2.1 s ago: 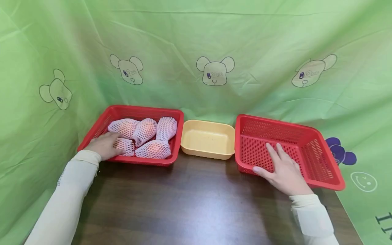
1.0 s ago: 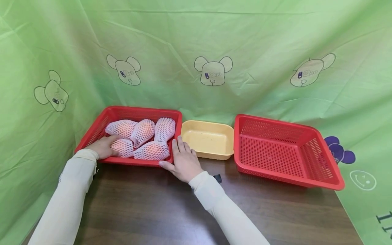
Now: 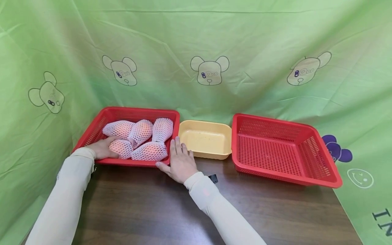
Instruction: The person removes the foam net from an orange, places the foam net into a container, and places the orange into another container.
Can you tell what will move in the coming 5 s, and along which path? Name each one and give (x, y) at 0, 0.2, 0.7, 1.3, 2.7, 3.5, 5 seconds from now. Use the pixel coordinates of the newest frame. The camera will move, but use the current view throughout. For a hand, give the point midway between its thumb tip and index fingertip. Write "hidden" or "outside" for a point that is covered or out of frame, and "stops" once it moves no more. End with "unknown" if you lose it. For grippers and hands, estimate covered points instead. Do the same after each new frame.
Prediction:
orange: (120, 148) (119, 147) (109, 138) (117, 146) (165, 185) (194, 199) (196, 199)
white foam net: (121, 148) (121, 147) (112, 138) (122, 145) (168, 185) (195, 199) (194, 200)
left hand: (122, 148) (121, 147) (114, 137) (125, 143) (171, 186) (200, 200) (190, 199)
right hand: (168, 152) (168, 153) (168, 153) (168, 153) (203, 186) (196, 211) (205, 204)

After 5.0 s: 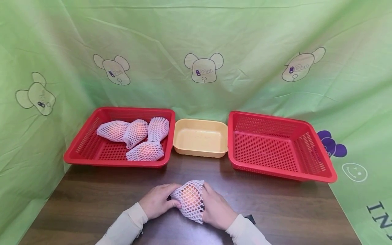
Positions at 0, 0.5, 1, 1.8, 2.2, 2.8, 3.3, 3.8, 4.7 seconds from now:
orange: (192, 198) (206, 196) (216, 197) (208, 198) (209, 197) (208, 195) (211, 194) (216, 201) (245, 186)
white foam net: (190, 200) (187, 196) (183, 191) (188, 137) (191, 134) (186, 134) stops
left hand: (187, 198) (181, 197) (177, 183) (198, 122) (196, 119) (198, 119) (216, 142) (237, 162) (243, 156)
right hand: (202, 203) (208, 198) (218, 200) (211, 200) (211, 200) (210, 197) (212, 195) (218, 202) (247, 185)

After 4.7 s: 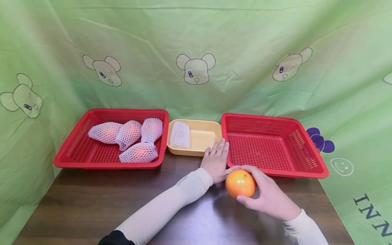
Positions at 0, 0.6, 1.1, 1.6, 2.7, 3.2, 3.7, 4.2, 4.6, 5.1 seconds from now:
orange: (240, 184) (250, 156) (246, 132) (238, 128) (234, 132) stops
left hand: (237, 155) (240, 154) (241, 154) (240, 155) (240, 154) (241, 154) (241, 155) (240, 172) (224, 180) (186, 172)
right hand: (242, 184) (252, 155) (250, 131) (243, 129) (238, 132) (238, 133) (240, 128) (249, 131) (245, 154) (221, 167)

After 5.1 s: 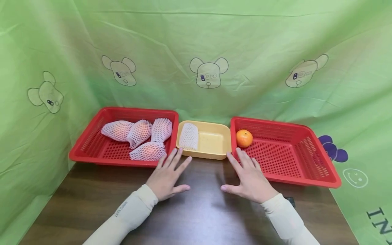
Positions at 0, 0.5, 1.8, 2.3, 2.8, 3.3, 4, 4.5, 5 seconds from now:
orange: (121, 131) (121, 131) (121, 131) (121, 131) (121, 131) (125, 131) (124, 130) (115, 125) (112, 119)
white foam net: (118, 131) (118, 131) (118, 131) (118, 131) (118, 131) (125, 132) (125, 131) (116, 127) (116, 121)
left hand: (194, 174) (167, 165) (135, 146) (119, 121) unknown
right hand: (229, 171) (209, 168) (165, 151) (164, 151) unknown

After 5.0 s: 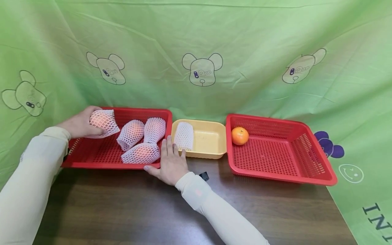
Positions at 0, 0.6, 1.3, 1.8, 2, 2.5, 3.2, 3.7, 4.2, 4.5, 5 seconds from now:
orange: (100, 121) (115, 144) (130, 160) (156, 177) (170, 187) (188, 201) (188, 200) (189, 200) (188, 200) (188, 203) (205, 201)
white foam net: (104, 123) (119, 145) (133, 161) (159, 179) (173, 188) (191, 202) (188, 201) (186, 202) (183, 200) (182, 202) (183, 189)
left hand: (105, 121) (123, 143) (137, 160) (163, 178) (176, 188) (195, 202) (191, 200) (179, 201) (179, 199) (181, 201) (174, 183)

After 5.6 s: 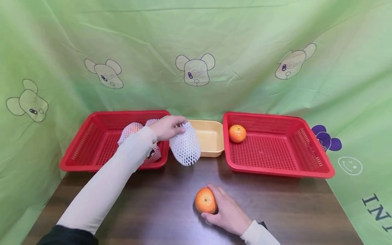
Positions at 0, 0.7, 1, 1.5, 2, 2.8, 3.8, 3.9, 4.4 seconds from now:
orange: (206, 201) (207, 201) (207, 201) (205, 201) (209, 191) (223, 208) (269, 157) (270, 150) (264, 128)
white foam net: (185, 144) (200, 135) (201, 136) stops
left hand: (190, 130) (205, 121) (207, 121) (208, 120) (219, 130) (242, 149) unknown
right hand: (208, 202) (209, 202) (209, 202) (208, 201) (211, 192) (225, 209) (271, 157) (272, 149) (268, 126)

